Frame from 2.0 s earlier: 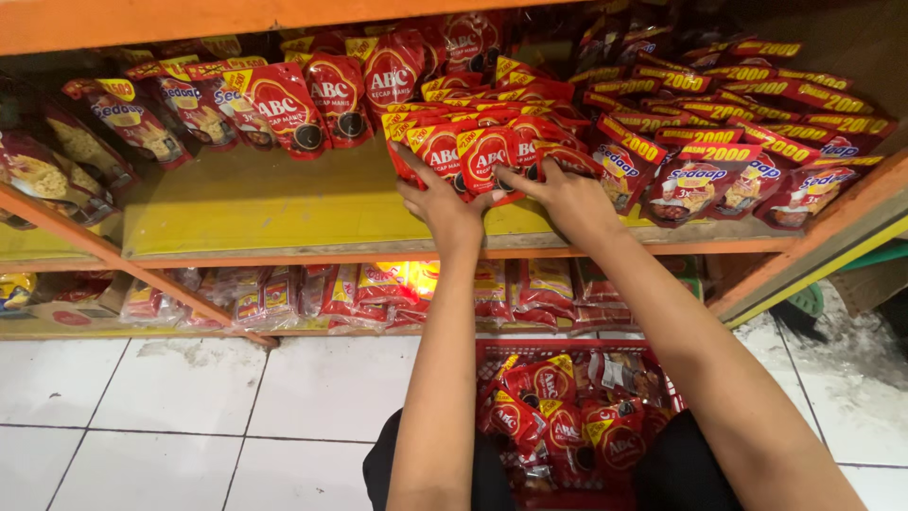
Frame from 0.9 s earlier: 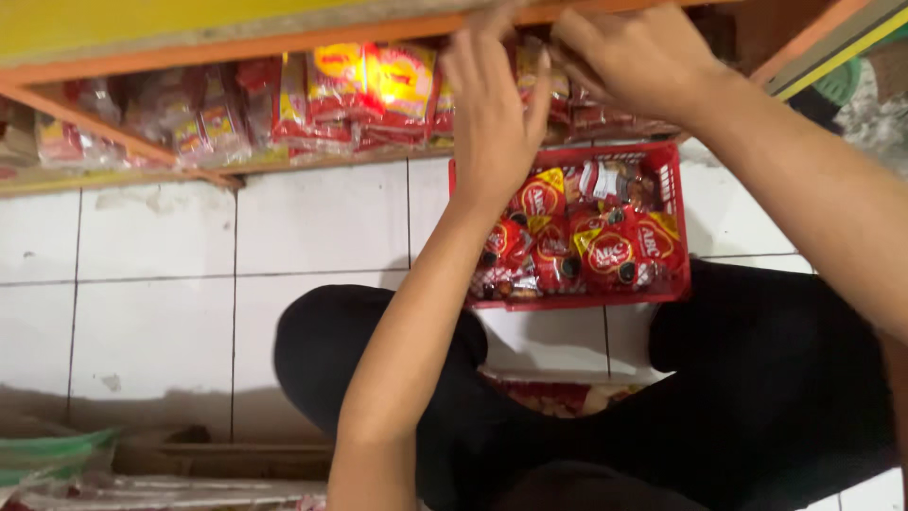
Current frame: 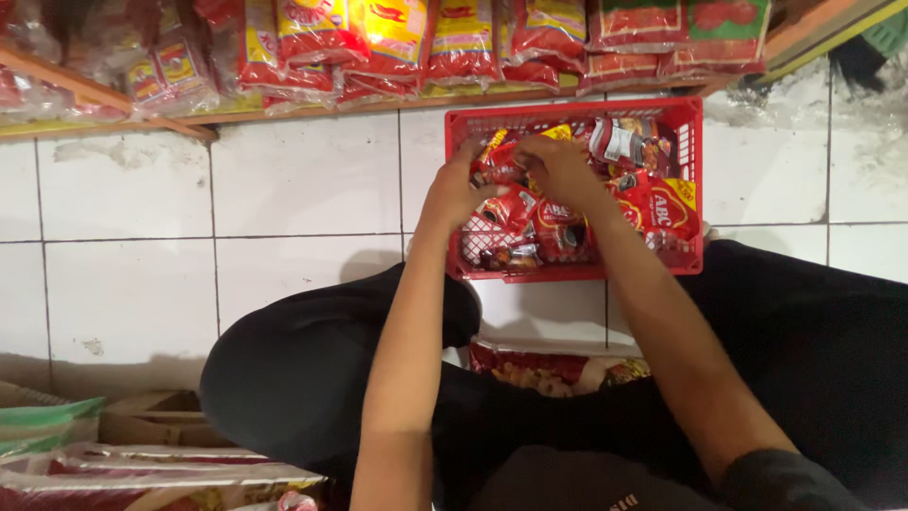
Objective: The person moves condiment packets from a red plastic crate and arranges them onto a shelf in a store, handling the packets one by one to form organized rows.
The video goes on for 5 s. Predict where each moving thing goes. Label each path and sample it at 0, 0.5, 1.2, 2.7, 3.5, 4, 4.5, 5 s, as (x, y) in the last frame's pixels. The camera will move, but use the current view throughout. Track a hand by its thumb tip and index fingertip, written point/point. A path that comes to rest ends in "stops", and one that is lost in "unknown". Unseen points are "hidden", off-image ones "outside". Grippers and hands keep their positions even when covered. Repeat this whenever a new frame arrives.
small red ABC soy sauce pouch: (498, 160) (460, 90) (417, 60) (458, 47) (436, 61) (416, 40) (416, 64) (442, 66)
small red ABC soy sauce pouch: (550, 145) (550, 145) (549, 155) (499, 75) (483, 74) (478, 64) (476, 81) (493, 87)
large maroon Sedaap pouch: (629, 145) (629, 145) (629, 145) (629, 145) (629, 145) (618, 120) (489, 198) (480, 206)
left hand: (504, 191)/(481, 142) (473, 109)/(468, 100) (435, 69)/(430, 61) (469, 73)/(470, 67) (453, 71)/(457, 62) (447, 62)/(447, 48) (443, 71)/(442, 57) (462, 77)/(465, 64)
right hand: (528, 161)/(522, 158) (556, 199)/(558, 195) (572, 169)/(589, 153) (547, 163)/(556, 140) (584, 176)/(580, 158) (648, 135)/(633, 114) (516, 195)/(524, 151) (519, 253)/(537, 205)

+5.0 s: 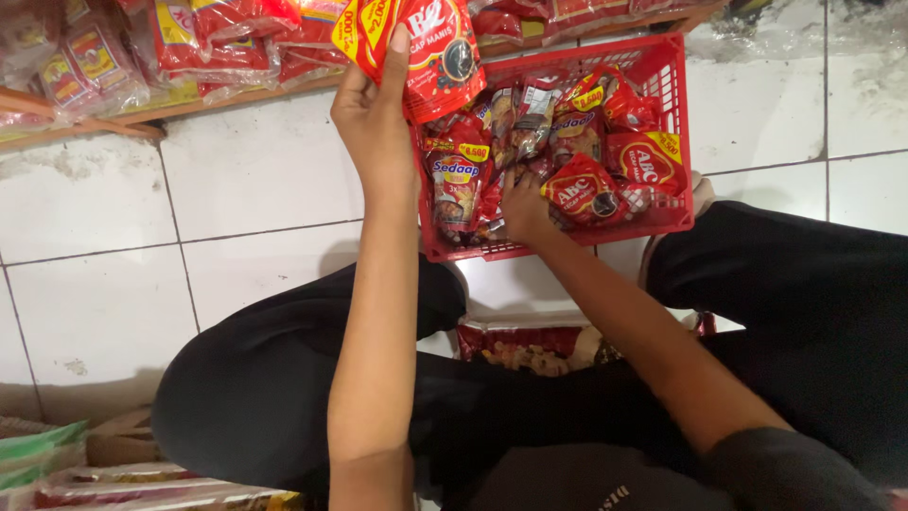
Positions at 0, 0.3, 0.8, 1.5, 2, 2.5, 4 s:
small red ABC soy sauce pouch: (372, 31) (374, 27) (381, 23) outside outside outside outside
small red ABC soy sauce pouch: (433, 50) (435, 47) (437, 45) (440, 33) outside outside outside
left hand: (396, 43)/(400, 26) (405, 42)/(405, 27) (404, 41)/(407, 26) (392, 33)/(396, 17) outside outside outside
right hand: (504, 225)/(518, 171) (497, 231)/(511, 191) (502, 219)/(505, 192) (608, 83)/(627, 1) unknown

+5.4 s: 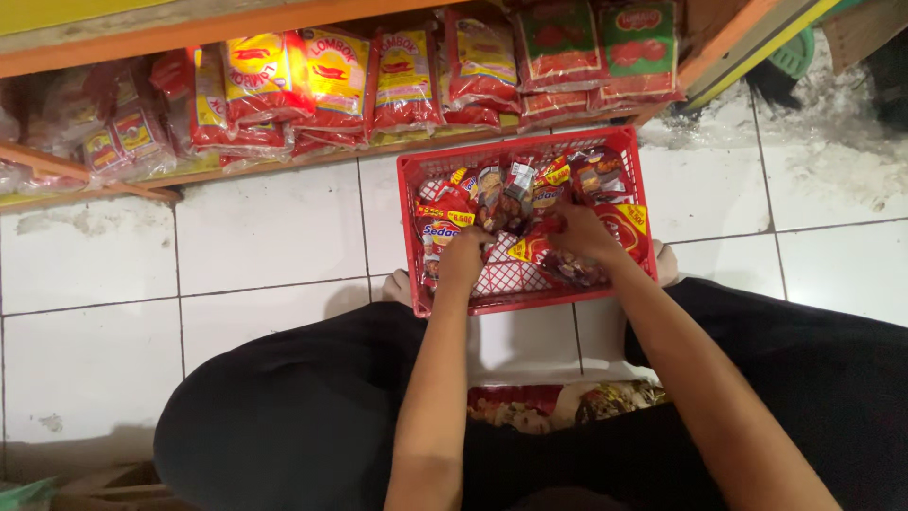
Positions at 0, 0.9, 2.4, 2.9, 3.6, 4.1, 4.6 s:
small maroon Sedaap 2000 pouch: hidden hidden (497, 187) (491, 186) (553, 35) (480, 35) outside
small maroon Sedaap 2000 pouch: (602, 173) (602, 173) (592, 241) (597, 254) outside outside outside
left hand: (476, 246)/(494, 236) (519, 246)/(520, 239) (517, 185)/(508, 167) (479, 175)/(473, 175) outside outside outside
right hand: (549, 241)/(547, 214) (561, 216)/(564, 204) (594, 166)/(601, 161) (593, 227)/(592, 217) outside (598, 91)/(604, 57) outside

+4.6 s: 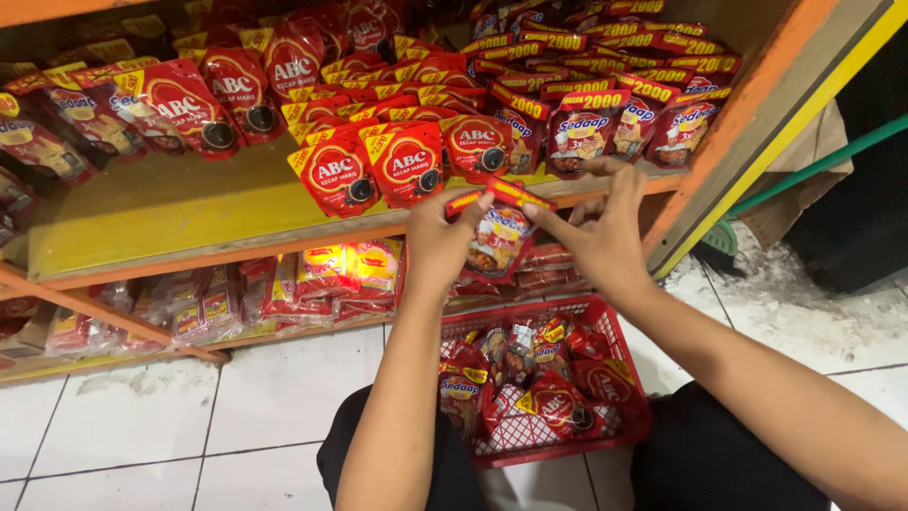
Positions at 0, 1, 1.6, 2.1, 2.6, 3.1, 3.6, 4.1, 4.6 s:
small maroon Sedaap 2000 pouch: (468, 227) (467, 214) (448, 203) (452, 199) (460, 205) (458, 199) (465, 200) (490, 178) (496, 156)
small maroon Sedaap 2000 pouch: (501, 231) (511, 227) (547, 147) (543, 143) (544, 129) (542, 134) (537, 138) (542, 131) (542, 131)
left hand: (490, 198)/(487, 197) (487, 192)/(488, 191) (425, 179)/(435, 181) (432, 178)/(440, 176) (440, 184)/(447, 182) (437, 177)/(442, 174) (445, 176)/(450, 177) (455, 155)/(466, 149) (473, 188)/(450, 166)
right hand: (535, 203)/(574, 178) (516, 232)/(518, 232) (533, 167)/(583, 133) (535, 177)/(531, 122) (530, 165)/(526, 115) (535, 172)/(532, 123) (530, 173)/(540, 123) (518, 177)/(516, 178) (510, 181)/(525, 175)

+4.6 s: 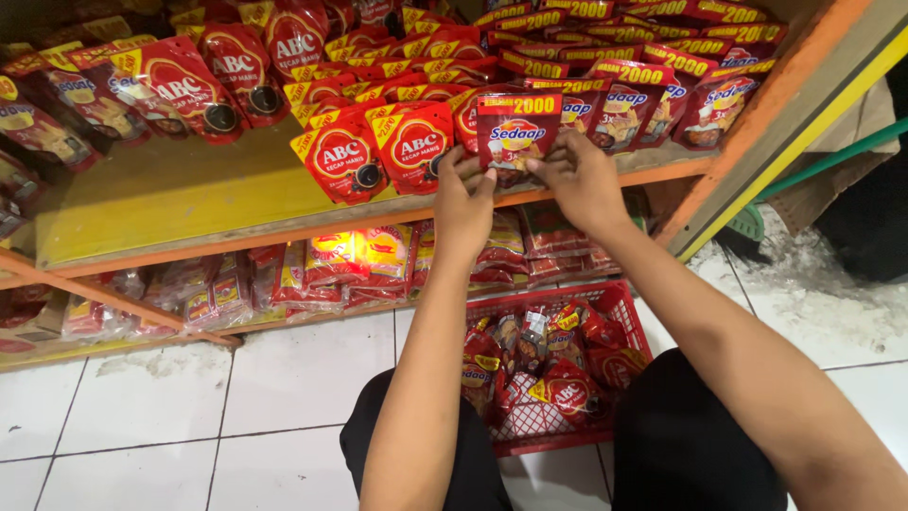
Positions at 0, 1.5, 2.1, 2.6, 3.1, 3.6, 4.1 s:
small maroon Sedaap 2000 pouch: (516, 135) (557, 129) (542, 139) (528, 128) hidden hidden hidden
large red ABC soy sauce pouch: (616, 366) (616, 366) (616, 366) (616, 366) (616, 366) (606, 371) (541, 362)
small maroon Sedaap 2000 pouch: (623, 106) (678, 138) (620, 107) (620, 107) hidden hidden hidden
left hand: (490, 170)/(465, 145) (486, 128)/(502, 78) (480, 126)/(483, 102) (483, 161)/(493, 76) (535, 287)/(519, 268) (511, 369)/(508, 352) (529, 358)/(530, 343)
right hand: (530, 162)/(547, 155) (712, 137)/(697, 126) (576, 140)/(570, 143) (552, 156)/(575, 120) (569, 264)/(573, 251) (601, 366)/(600, 360) (546, 354)/(541, 345)

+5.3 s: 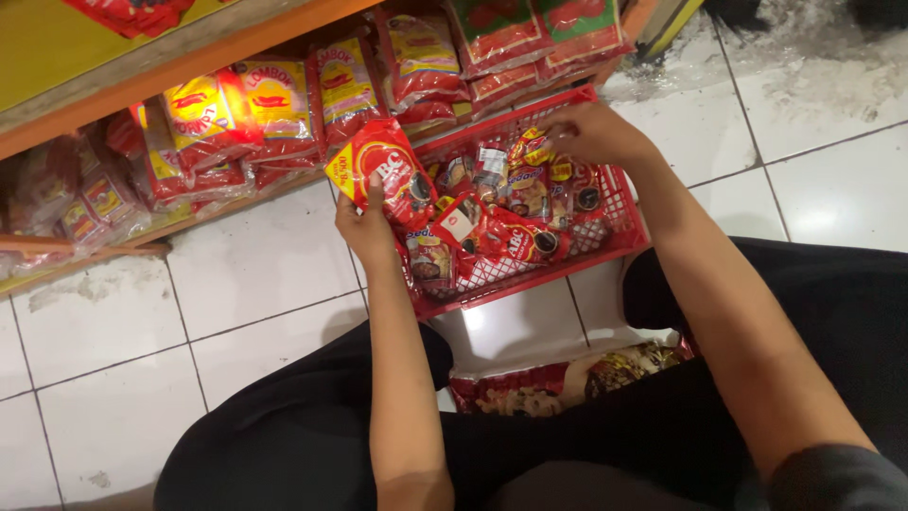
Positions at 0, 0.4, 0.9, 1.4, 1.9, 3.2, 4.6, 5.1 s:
large red ABC soy sauce pouch: (383, 175) (400, 181) (386, 176) (372, 186) (424, 197) (404, 157) (397, 149) (380, 175)
left hand: (373, 174)/(369, 167) (391, 181)/(385, 178) (376, 181)/(374, 173) (359, 189)/(358, 183) (412, 198)/(408, 202) (366, 171)/(381, 159) (394, 169)/(396, 153) (361, 169)/(360, 152)
right hand: (547, 147)/(541, 128) (540, 178)/(543, 143) (517, 199)/(529, 183) (554, 173)/(545, 169) (559, 167)/(556, 164) (455, 169)/(454, 171) (422, 208)/(414, 189) (407, 204)/(410, 155)

